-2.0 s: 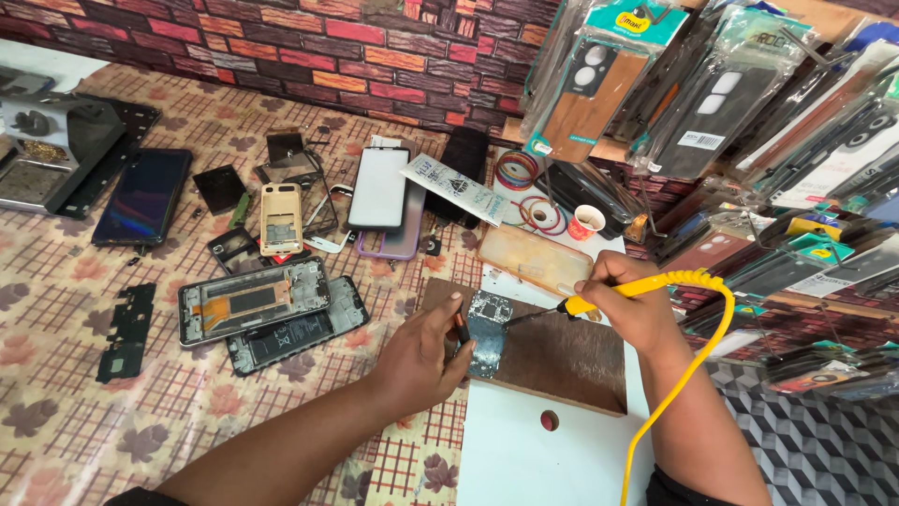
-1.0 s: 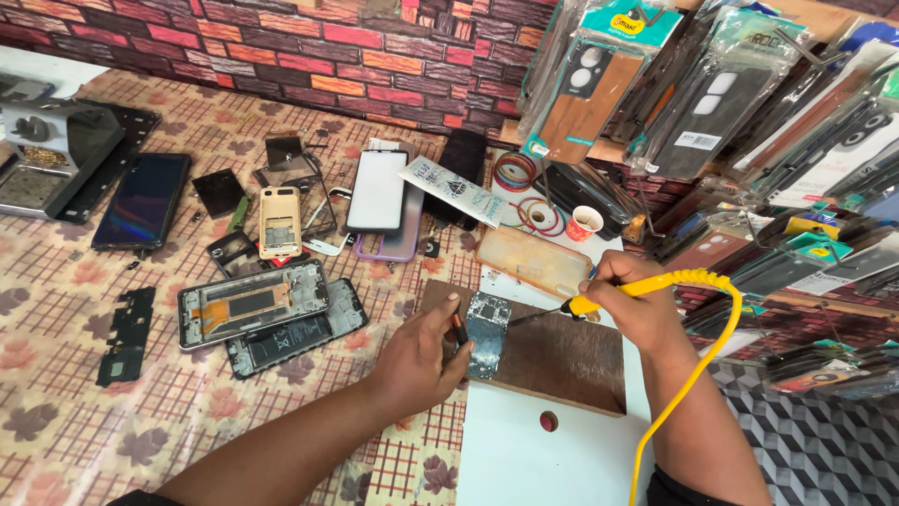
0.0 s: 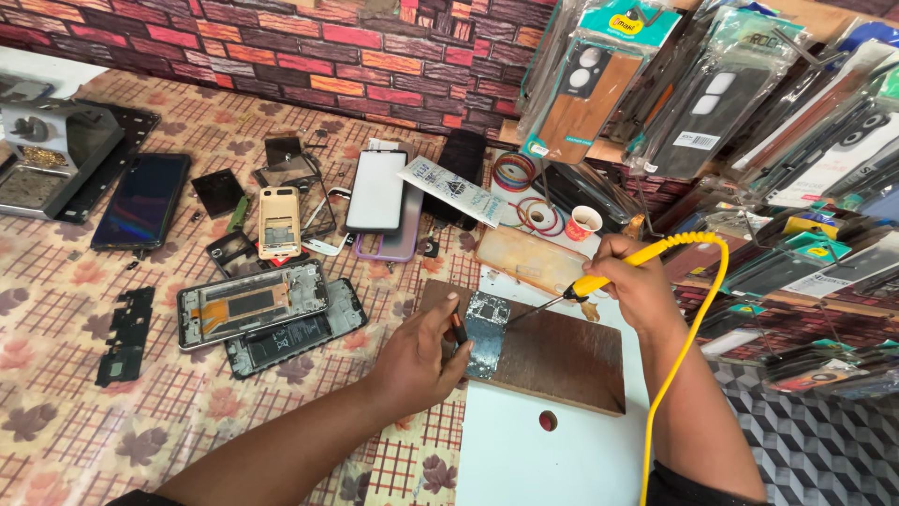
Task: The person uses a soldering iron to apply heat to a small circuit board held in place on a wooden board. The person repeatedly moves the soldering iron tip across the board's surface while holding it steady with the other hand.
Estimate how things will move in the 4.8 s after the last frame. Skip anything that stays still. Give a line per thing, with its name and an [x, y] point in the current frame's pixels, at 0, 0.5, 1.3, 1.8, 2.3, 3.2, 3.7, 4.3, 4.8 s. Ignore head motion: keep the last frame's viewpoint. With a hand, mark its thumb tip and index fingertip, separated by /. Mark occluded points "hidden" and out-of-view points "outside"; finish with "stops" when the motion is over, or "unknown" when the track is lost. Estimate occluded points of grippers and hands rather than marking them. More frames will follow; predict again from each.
yellow soldering iron: [593, 282] [601, 285] [593, 289] [590, 292] [598, 285] [593, 288] [583, 306] [594, 295] [590, 295]
right hand: [591, 265]/[602, 272] [603, 267]/[618, 273] [593, 272]/[604, 278] [592, 276]/[603, 282] [600, 269]/[613, 274] [596, 272]/[604, 277] [580, 293]/[598, 302] [594, 279]/[608, 290] [589, 279]/[607, 291]

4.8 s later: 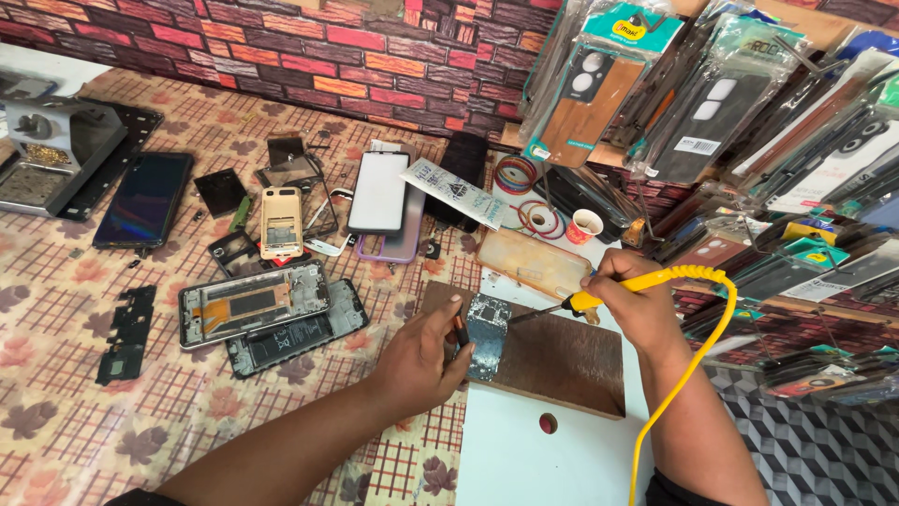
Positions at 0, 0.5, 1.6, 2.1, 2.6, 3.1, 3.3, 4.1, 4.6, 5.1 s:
yellow soldering iron: [590, 298] [584, 305] [599, 283] [594, 287] [579, 315] [601, 273] [604, 278] [591, 291] [576, 329] [581, 307]
right hand: [590, 282]/[607, 294] [582, 289]/[600, 301] [601, 267]/[612, 274] [595, 270]/[608, 280] [577, 301]/[595, 309] [605, 258]/[616, 262] [606, 261]/[617, 266] [592, 274]/[606, 284] [560, 317]/[585, 324] [581, 292]/[598, 305]

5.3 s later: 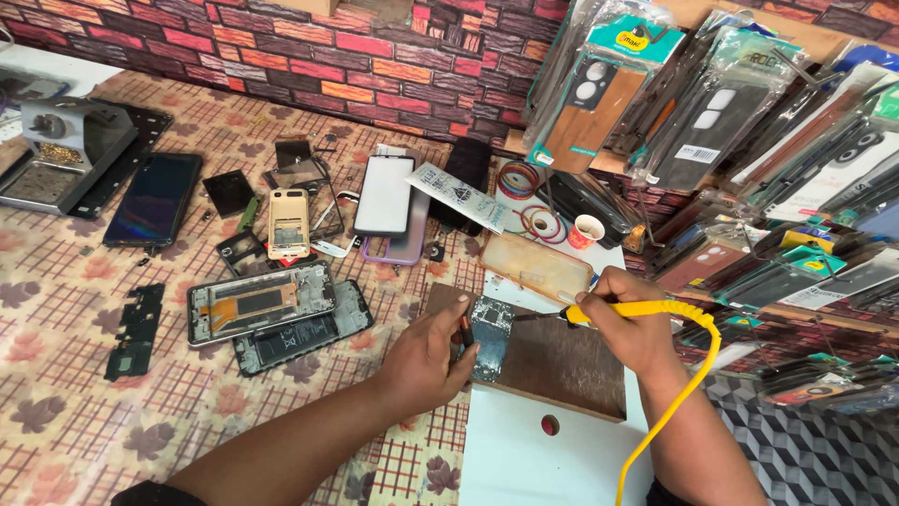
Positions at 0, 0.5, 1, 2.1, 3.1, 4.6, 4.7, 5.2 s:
yellow soldering iron: [584, 312] [582, 312] [588, 302] [584, 309] [591, 289] [580, 309] [580, 309] [578, 328]
left hand: [474, 353]/[459, 297] [474, 353]/[460, 297] [474, 352]/[457, 297] [474, 351]/[458, 297] [475, 348]/[456, 296] [470, 340]/[447, 282] stops
right hand: [584, 297]/[602, 310] [583, 296]/[600, 309] [589, 286]/[604, 298] [581, 294]/[599, 305] [579, 265]/[590, 290] [562, 286]/[583, 307] [561, 287]/[581, 307] [551, 305]/[577, 324]

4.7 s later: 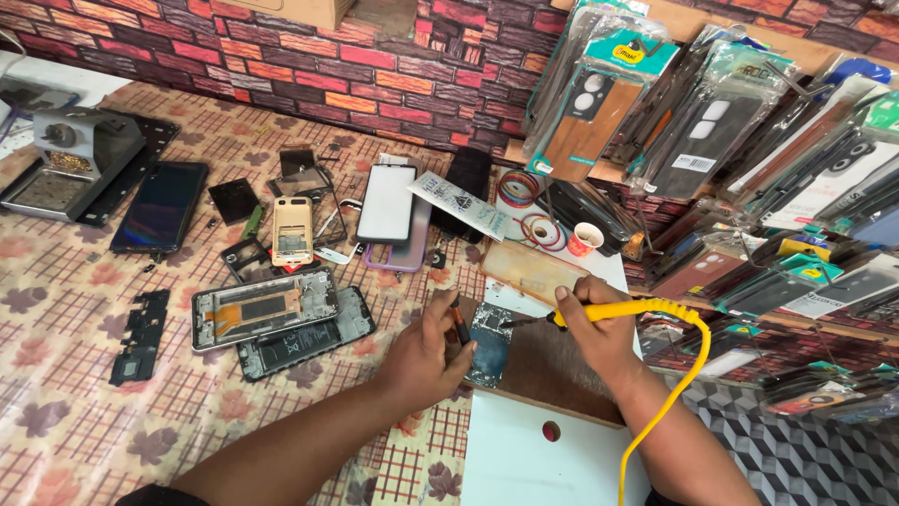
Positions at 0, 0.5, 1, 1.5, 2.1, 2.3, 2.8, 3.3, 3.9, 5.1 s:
yellow soldering iron: [579, 315] [577, 334] [596, 284] [587, 287] [585, 277] [592, 281] [588, 285] [593, 289] stops
small orange and black hand tool: [461, 326] [461, 325] [461, 326] [461, 326] [463, 326] [463, 326] [466, 330] [471, 340] [472, 345] [476, 348]
left hand: [471, 346]/[447, 288] [471, 346]/[449, 289] [471, 345]/[448, 290] [472, 346]/[450, 292] [473, 347]/[450, 293] [473, 347]/[451, 294] [476, 351]/[457, 300] [480, 359]/[464, 312] [480, 358]/[461, 321] [484, 364]/[469, 329]
right hand: [560, 293]/[581, 313] [551, 310]/[577, 330] [594, 263]/[604, 279] [582, 264]/[594, 278] [580, 258]/[586, 267] [588, 258]/[594, 271] [584, 262]/[596, 275] [593, 265]/[604, 281] [591, 266]/[598, 282] [595, 269]/[605, 286]

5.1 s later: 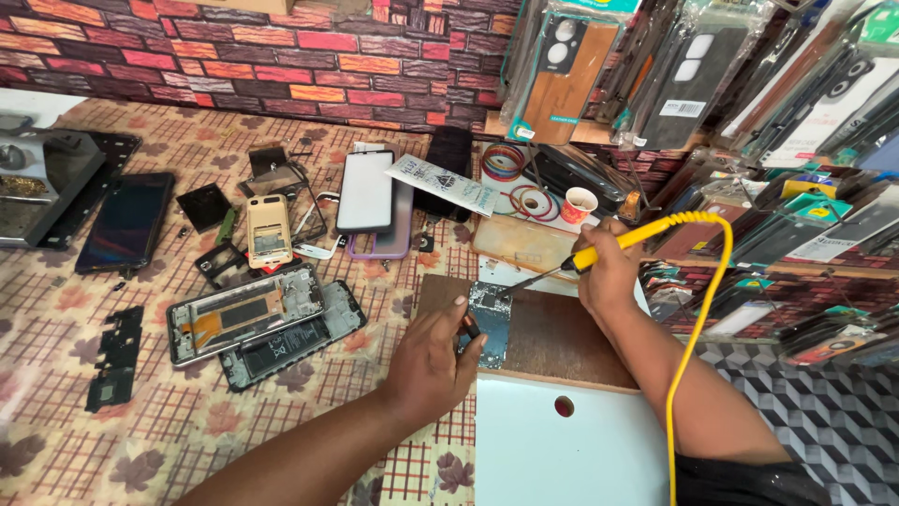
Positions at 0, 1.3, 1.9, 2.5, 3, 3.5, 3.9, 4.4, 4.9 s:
yellow soldering iron: [589, 256] [578, 269] [575, 256] [574, 259] [578, 254] [570, 258] [570, 260] [566, 260] [563, 263]
right hand: [590, 228]/[603, 246] [576, 243]/[596, 263] [576, 229]/[586, 248] [573, 233]/[587, 253] [581, 228]/[592, 248] [572, 232]/[581, 249] [569, 233]/[584, 253] [569, 231]/[576, 251] [558, 238]/[577, 256]

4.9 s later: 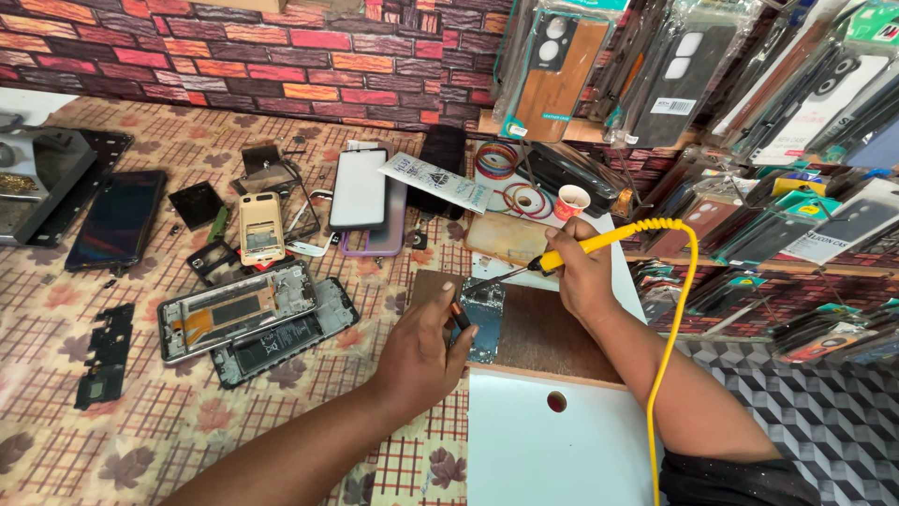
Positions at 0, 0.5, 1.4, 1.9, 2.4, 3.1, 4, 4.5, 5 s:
small orange and black hand tool: [459, 315] [461, 315] [461, 316] [461, 317] [458, 317] [463, 315] [451, 341] [440, 326] [437, 327]
left hand: [472, 332]/[446, 286] [474, 333]/[447, 286] [474, 335]/[448, 288] [474, 336]/[449, 288] [471, 334]/[445, 287] [473, 335]/[450, 286] [461, 355]/[437, 325] [448, 345]/[427, 306] [447, 344]/[420, 301]

